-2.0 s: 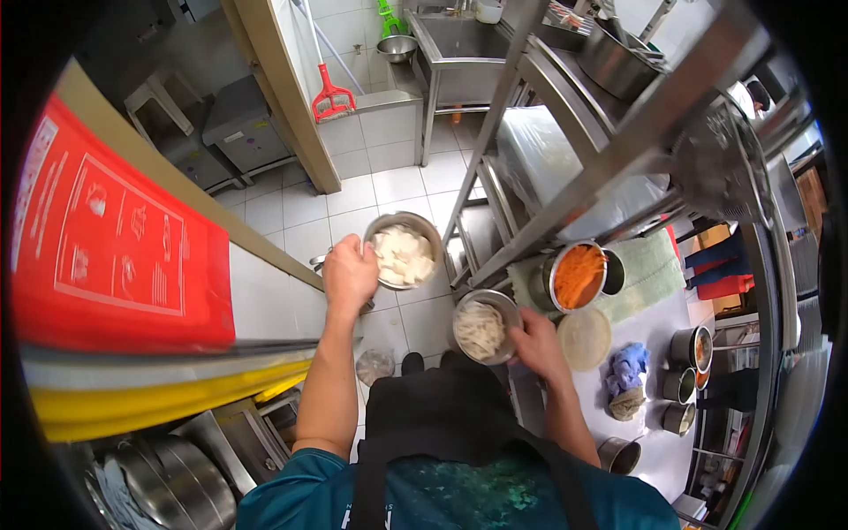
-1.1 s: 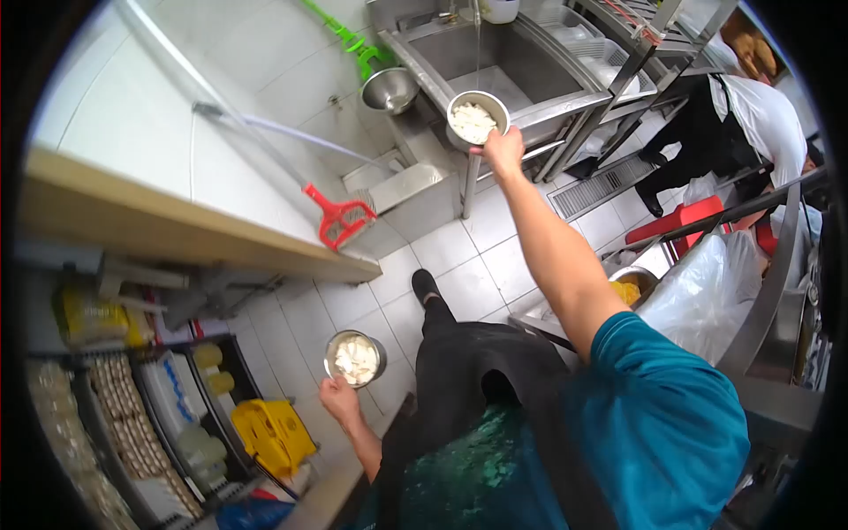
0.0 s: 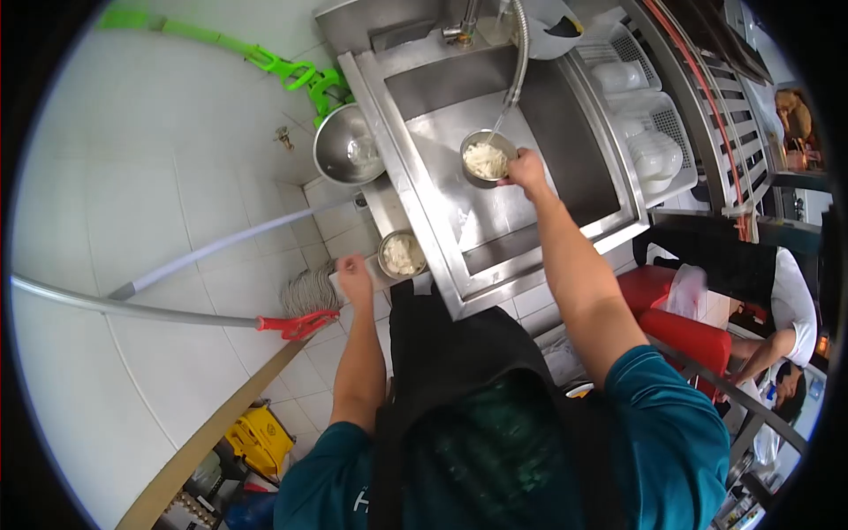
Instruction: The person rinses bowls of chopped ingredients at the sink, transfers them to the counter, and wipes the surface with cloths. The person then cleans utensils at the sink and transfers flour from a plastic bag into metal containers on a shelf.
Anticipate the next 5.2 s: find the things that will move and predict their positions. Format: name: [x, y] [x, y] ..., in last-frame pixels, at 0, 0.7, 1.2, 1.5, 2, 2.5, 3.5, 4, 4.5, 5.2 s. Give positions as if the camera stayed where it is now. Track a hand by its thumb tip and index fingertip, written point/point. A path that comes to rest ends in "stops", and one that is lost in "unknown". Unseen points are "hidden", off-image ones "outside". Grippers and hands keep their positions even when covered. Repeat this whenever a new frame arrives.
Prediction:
steel cup of white strips: [488, 158] [481, 136] [500, 149] [493, 152] [495, 145] [482, 148] [560, 161] [493, 150] [492, 151] [479, 165]
left hand: [360, 249]/[359, 251] [470, 116]/[469, 119] [483, 129]/[483, 132] [475, 132]/[475, 134] [475, 118]/[471, 121] [466, 127]/[458, 134] [595, 173]/[585, 139] [486, 130]/[497, 141] [470, 133]/[466, 134] [382, 259]/[379, 262]
right hand: [508, 159]/[505, 154] [521, 142]/[522, 136] [473, 54]/[480, 46] [447, 34]/[445, 28] [504, 55]/[501, 57] [549, 162]/[543, 156] [582, 161]/[564, 135] [494, 152]/[496, 144] [527, 148]/[515, 156] [502, 175]/[494, 188]

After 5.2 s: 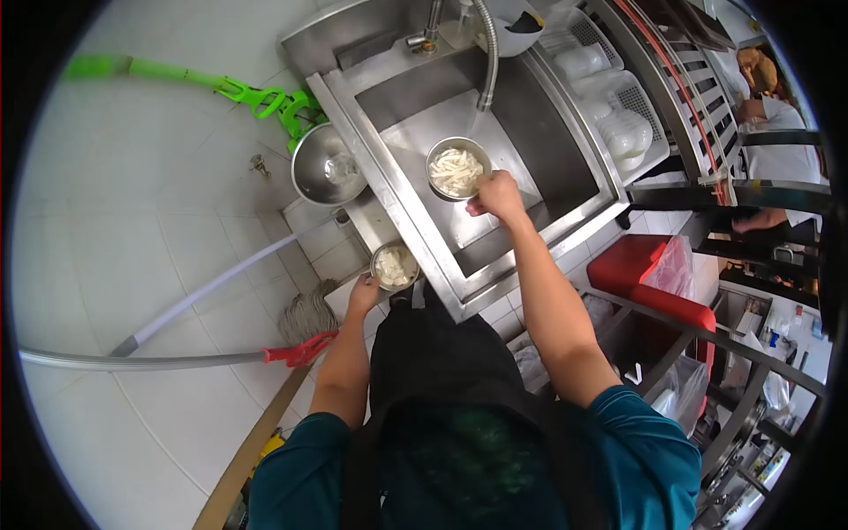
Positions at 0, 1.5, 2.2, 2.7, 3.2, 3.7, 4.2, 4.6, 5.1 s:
steel bowl of white chunks: [394, 266] [477, 159] [480, 136] [493, 147] [485, 138] [453, 83] [473, 87] [478, 144] [453, 135]
steel cup of white strips: [458, 170] [629, 209] stops
left hand: [374, 273]/[371, 277] [434, 151]/[433, 155] [445, 141]/[441, 144] [459, 157]/[459, 160] [452, 146]/[442, 147] [451, 96]/[436, 84] [461, 85]/[445, 73] [441, 154]/[447, 152] [426, 154]/[427, 161]
right hand: [483, 177]/[476, 190] [661, 235]/[646, 239] [522, 128]/[513, 121] [529, 133]/[520, 125] [456, 151]/[457, 136] [401, 99]/[422, 79] [405, 88]/[422, 70] [480, 148]/[470, 132] [491, 138]/[483, 150]

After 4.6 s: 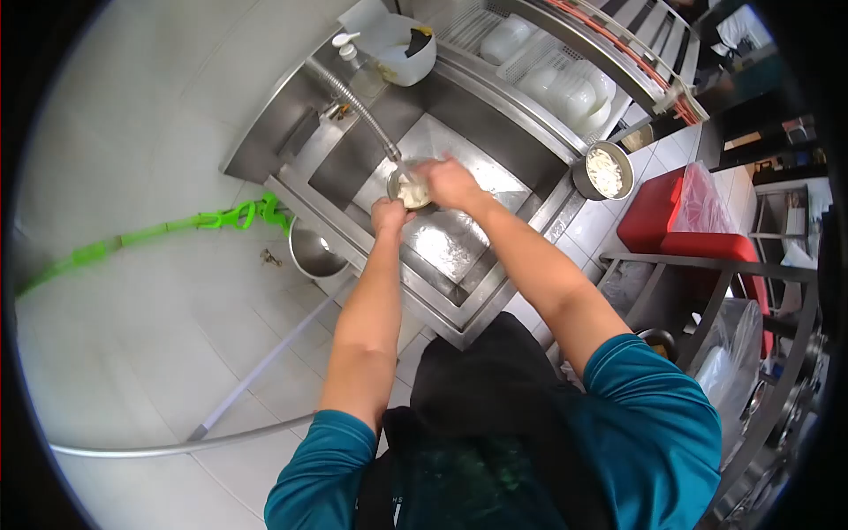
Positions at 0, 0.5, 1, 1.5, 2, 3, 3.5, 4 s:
steel bowl of white chunks: [412, 187] [392, 189] [408, 203] [444, 211] [495, 238] [565, 486] [618, 526] [674, 513]
steel cup of white strips: [603, 171] [603, 171] [603, 171] [603, 171] [608, 200] [551, 504] outside [643, 529]
left hand: [398, 201]/[403, 197] [387, 206]/[391, 212] [402, 221]/[403, 229] [424, 224]/[420, 236] [467, 239]/[459, 251] [568, 482]/[562, 478] [627, 520]/[624, 517] [681, 505]/[678, 504]
right hand: [426, 183]/[412, 172] [433, 169]/[435, 180] [446, 169]/[445, 176] [576, 196]/[568, 210] [619, 217]/[613, 225] [543, 509]/[537, 506] outside/[574, 529] outside

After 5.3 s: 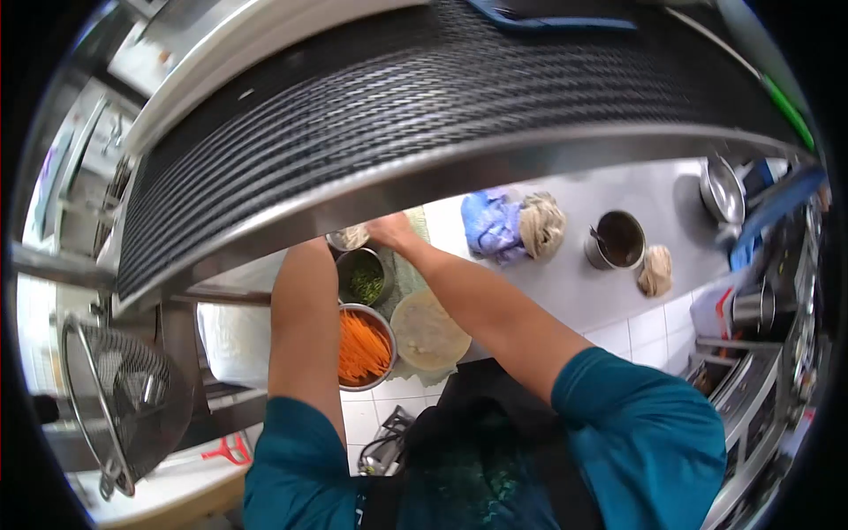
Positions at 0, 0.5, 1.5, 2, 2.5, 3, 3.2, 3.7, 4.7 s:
steel bowl of mixed shredded vegetables: hidden hidden [426, 228] [420, 249] [413, 248] stops
small steel cup of green vegetables: [535, 123] [535, 123] [535, 123] [536, 142] [394, 131] [338, 132] stops
steel cup of carrot slices: [516, 97] [516, 97] [516, 97] [516, 97] [516, 97] [516, 97] [516, 97] [523, 88] [599, 128]
steel cup of white slices: [581, 124] [581, 124] [581, 124] [581, 124] [581, 124] [581, 124] [581, 124] [572, 122] [611, 171]
steel cup of dark sauce with spoon: [616, 240] [616, 240] [616, 240] [616, 240] [616, 240] [616, 240] [616, 240] [616, 240] [474, 149]
left hand: [314, 172]/[308, 172] [461, 107]/[457, 111] [391, 234]/[393, 232] [379, 251]/[372, 249] [369, 272]/[364, 258] [401, 335]/[400, 319] [505, 286]/[507, 269] [568, 275]/[566, 270] [447, 156]/[441, 161]
right hand: [368, 211]/[372, 208] [447, 208]/[454, 212] [530, 139]/[526, 149] [548, 116]/[553, 114] [397, 98]/[401, 95] [397, 119]/[400, 116] [527, 53]/[530, 52] [551, 97]/[534, 76] [605, 145]/[600, 139]

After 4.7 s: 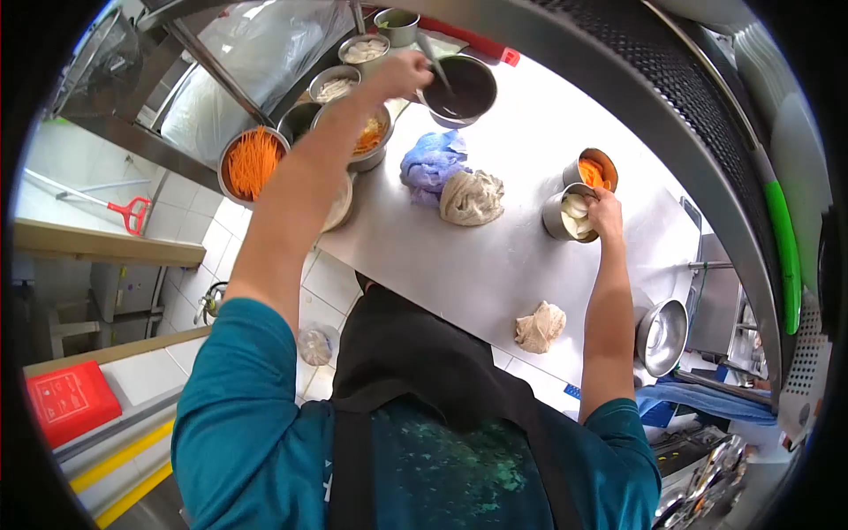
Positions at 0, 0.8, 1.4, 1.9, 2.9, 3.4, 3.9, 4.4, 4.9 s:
steel cup of carrot slices: [592, 174] [585, 179] [291, 220] [171, 265] [128, 197] [136, 115] [175, 81] [172, 94] [168, 92]
steel cup of white slices: [572, 213] [566, 223] [335, 303] [179, 296] [150, 162] [153, 153] stops
steel cup of dark sauce with spoon: [458, 89] [392, 93] [382, 87] [382, 87] hidden hidden hidden hidden hidden
left hand: [430, 76]/[424, 78] [371, 65]/[366, 56] [244, 250]/[271, 232] [144, 281]/[157, 267] [108, 201]/[116, 195] [120, 117]/[130, 115] [159, 80]/[168, 82] [155, 93]/[163, 95] [150, 91]/[159, 94]
right hand: [588, 194]/[589, 188] [585, 203]/[586, 199] [338, 254]/[317, 244] [172, 271]/[164, 269] [157, 158]/[162, 154] [146, 148]/[149, 152] [169, 60]/[171, 63] stops

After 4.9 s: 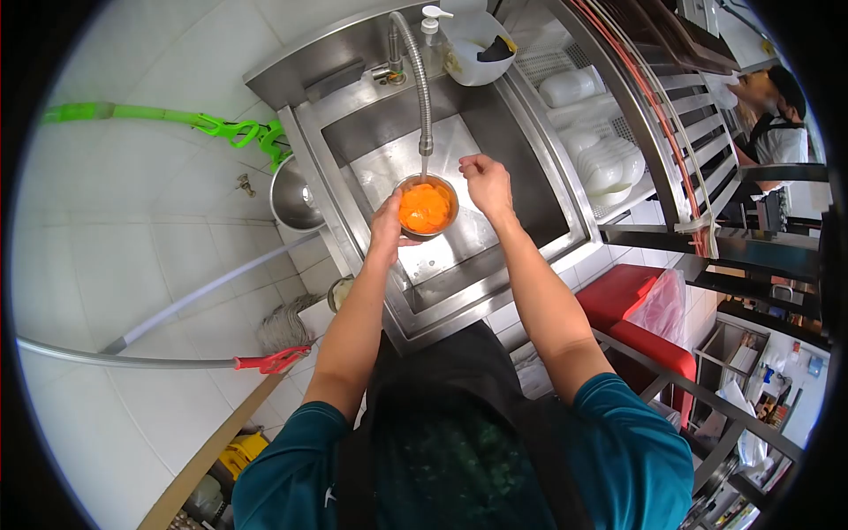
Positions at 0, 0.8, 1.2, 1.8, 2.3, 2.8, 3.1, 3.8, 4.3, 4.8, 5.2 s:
steel cup of carrot slices: [425, 207] [413, 199] [438, 182] [448, 163] [460, 184] [503, 155] [519, 165] [413, 179] [425, 184] [392, 189] [554, 141]
left hand: [392, 185]/[401, 190] [379, 183]/[394, 183] [408, 163]/[418, 162] [413, 147]/[435, 151] [460, 172]/[446, 166] [547, 174]/[532, 139] [562, 179]/[551, 141] [388, 167]/[400, 169] [395, 180]/[386, 167] [337, 297]/[333, 302] [321, 309]/[320, 312]
right hand: [469, 161]/[464, 158] [479, 168]/[476, 166] [469, 160]/[464, 155] [472, 161]/[463, 152] [450, 184]/[457, 171] [524, 167]/[517, 151] [524, 163]/[523, 150] [445, 172]/[445, 161] [454, 181]/[461, 183] [422, 188]/[419, 194] [592, 165]/[581, 172]

